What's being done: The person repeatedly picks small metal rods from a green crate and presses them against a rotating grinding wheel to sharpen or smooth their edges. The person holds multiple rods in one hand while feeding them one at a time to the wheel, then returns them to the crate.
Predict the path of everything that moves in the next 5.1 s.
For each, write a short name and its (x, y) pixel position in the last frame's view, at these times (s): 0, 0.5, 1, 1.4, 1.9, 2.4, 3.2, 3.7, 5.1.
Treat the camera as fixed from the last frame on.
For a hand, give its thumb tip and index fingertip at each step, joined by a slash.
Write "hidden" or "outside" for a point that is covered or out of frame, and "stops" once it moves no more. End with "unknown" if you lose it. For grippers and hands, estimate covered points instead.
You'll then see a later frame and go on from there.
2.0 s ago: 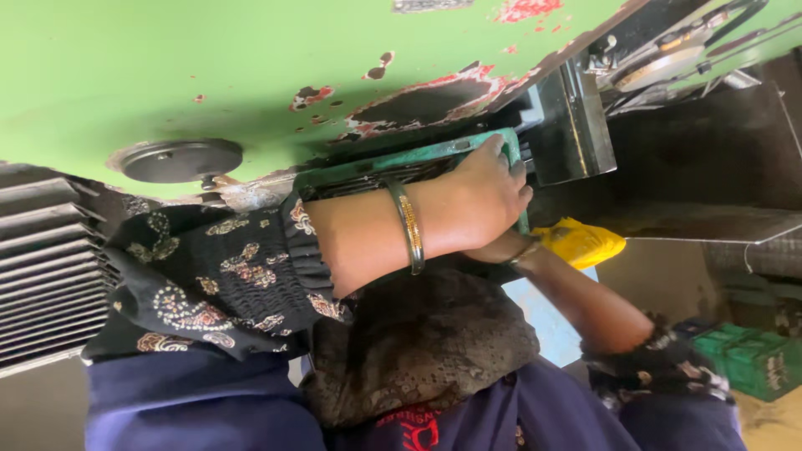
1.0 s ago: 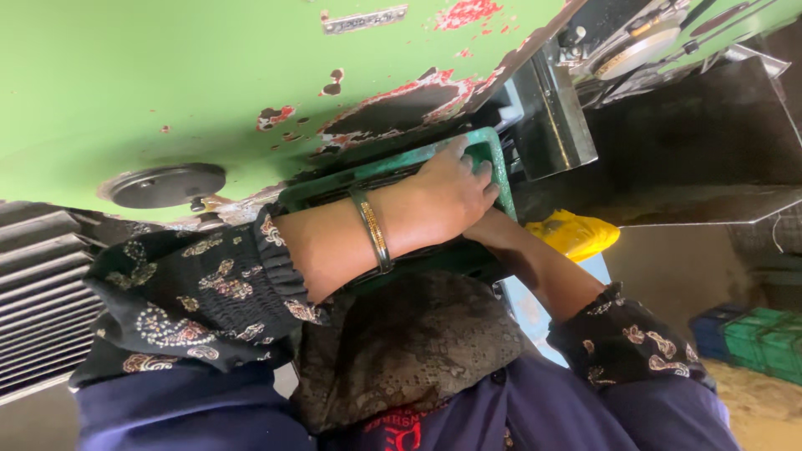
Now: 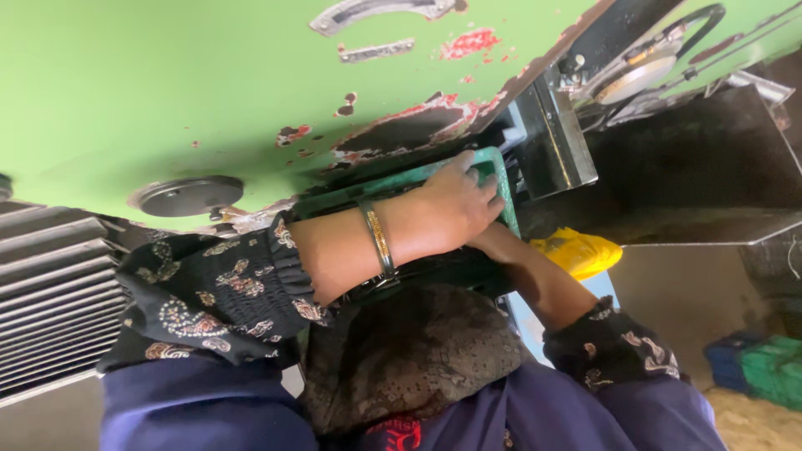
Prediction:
bunch of small metal rods: hidden hidden hidden hidden hidden hidden (609, 205) (590, 211) (576, 208)
left hand: (473, 217)/(485, 203) (466, 190)/(495, 166) (460, 169)/(486, 145) (447, 160)/(475, 136) (452, 163)/(477, 138) (465, 138)/(496, 119) (493, 169)/(544, 124) (583, 100)/(551, 31) (544, 117)/(542, 49)
right hand: (424, 222)/(417, 191) (434, 200)/(429, 182) (416, 196)/(405, 180) (414, 169)/(412, 139) (423, 230)/(413, 206) (414, 160)/(411, 125) (618, 192)/(603, 161) (597, 188)/(594, 190) (589, 191)/(586, 183)

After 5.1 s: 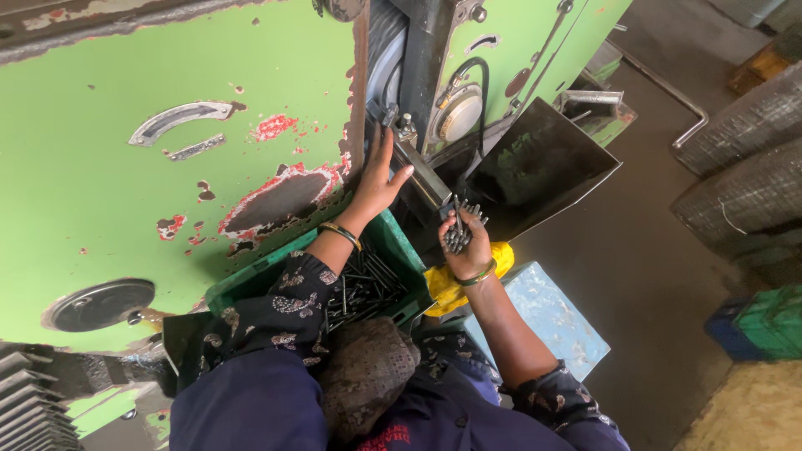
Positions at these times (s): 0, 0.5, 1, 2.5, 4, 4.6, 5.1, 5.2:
left hand: (411, 169)/(389, 126) (431, 195)/(387, 124) (415, 163)/(391, 123) (431, 185)/(391, 124) (423, 164)/(394, 119) (414, 150)/(394, 119) (427, 174)/(394, 117) (424, 170)/(394, 118)
right hand: (466, 211)/(461, 206) (456, 212)/(450, 212) (463, 208)/(454, 208) (467, 202)/(457, 200) (464, 208)/(463, 213) (466, 202)/(462, 198) (478, 194)/(468, 193) (478, 194)/(469, 193)

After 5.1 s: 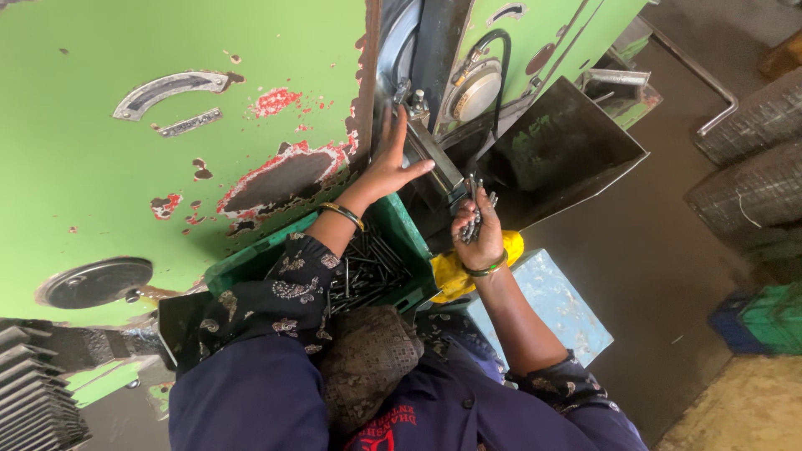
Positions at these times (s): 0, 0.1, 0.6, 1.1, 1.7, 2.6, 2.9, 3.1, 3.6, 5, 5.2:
left hand: (432, 167)/(399, 103) (429, 163)/(400, 105) (422, 149)/(402, 103) (436, 175)/(399, 105) (440, 186)/(398, 104) (427, 147)/(405, 103) (441, 177)/(402, 104) (435, 159)/(404, 103) (445, 186)/(401, 102) (434, 165)/(401, 104) (419, 142)/(403, 103)
right hand: (485, 191)/(474, 190) (485, 192)/(475, 191) (473, 204)/(465, 184) (474, 193)/(466, 189) stops

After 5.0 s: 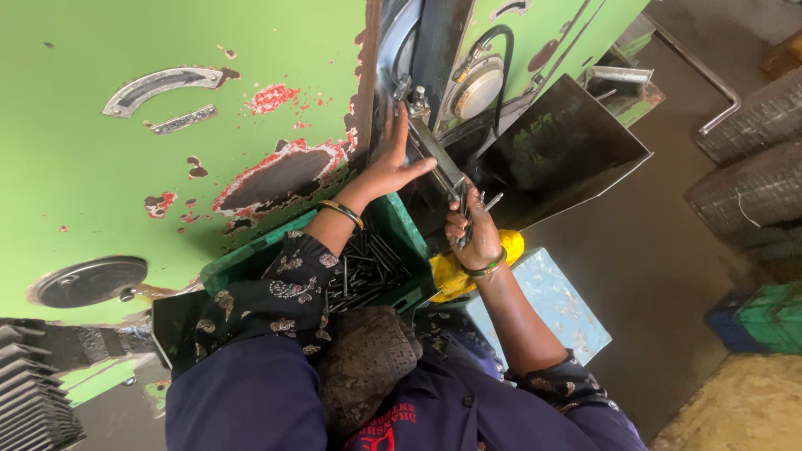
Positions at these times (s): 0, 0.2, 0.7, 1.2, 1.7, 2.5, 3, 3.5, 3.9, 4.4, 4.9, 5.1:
left hand: (433, 165)/(399, 102) (418, 141)/(402, 102) (436, 175)/(400, 103) (425, 150)/(402, 103) (436, 171)/(400, 104) (434, 181)/(393, 104) (421, 156)/(396, 105) (433, 179)/(393, 105) (416, 144)/(395, 103) (430, 181)/(390, 102) (416, 151)/(392, 103) (413, 147)/(393, 102)
right hand: (476, 194)/(464, 178) (472, 194)/(470, 176) (478, 194)/(466, 189) (474, 193)/(462, 211) (472, 196)/(468, 197) (473, 192)/(464, 181) (472, 195)/(467, 209) (467, 198)/(460, 201) (463, 198)/(465, 185) (477, 193)/(466, 189) (470, 195)/(457, 171) (463, 198)/(457, 169)

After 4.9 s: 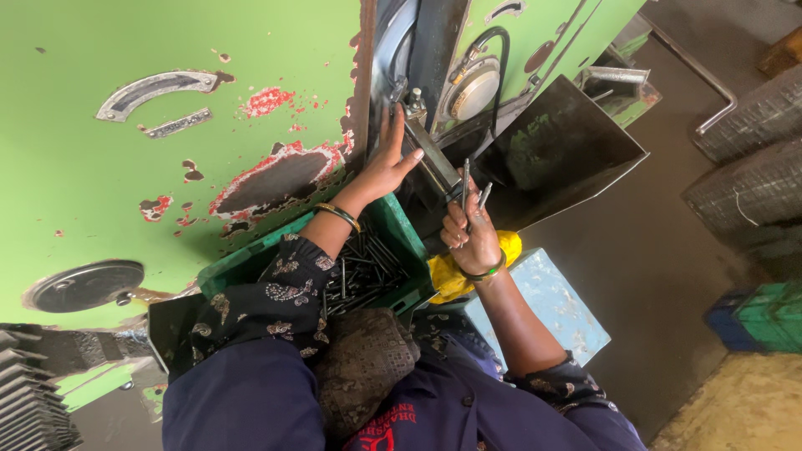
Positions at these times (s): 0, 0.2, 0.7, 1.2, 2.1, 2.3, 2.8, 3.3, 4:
left hand: (421, 153)/(397, 104) (418, 148)/(398, 103) (437, 183)/(395, 105) (427, 160)/(395, 103) (416, 148)/(397, 104) (426, 163)/(394, 105) (422, 157)/(394, 104) (433, 185)/(392, 103) (419, 148)/(396, 99)
right hand: (477, 197)/(463, 172) (470, 200)/(463, 171) (474, 195)/(458, 180) (468, 194)/(467, 185) (474, 193)/(466, 188) (467, 202)/(459, 175) (468, 190)/(457, 174) (471, 191)/(452, 182) (467, 199)/(463, 203)

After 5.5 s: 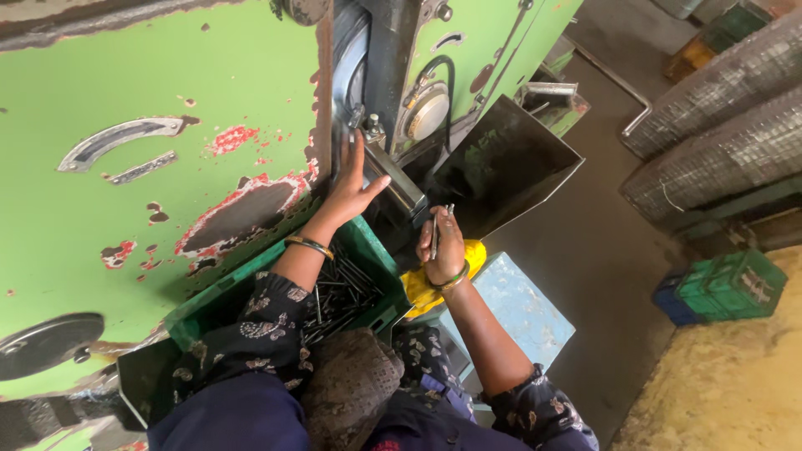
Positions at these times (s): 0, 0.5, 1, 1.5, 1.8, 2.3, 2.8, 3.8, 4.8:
bunch of small metal rods: (440, 231) (439, 224) (437, 224) (441, 212) (445, 212) (436, 213) (436, 222) (447, 217) (436, 239)
left hand: (388, 180)/(356, 130) (382, 170)/(357, 129) (392, 182)/(357, 133) (404, 201)/(356, 128) (393, 180)/(360, 127) (387, 169)/(362, 128) (404, 191)/(362, 130) (399, 179)/(367, 129) (400, 181)/(364, 131)
right hand: (446, 209)/(432, 211) (439, 214)/(432, 221) (436, 214)/(430, 210) (441, 211)/(438, 201) (448, 209)/(441, 205) (446, 210)/(433, 188) (446, 206)/(427, 193) (456, 209)/(443, 196) (449, 210)/(431, 195)

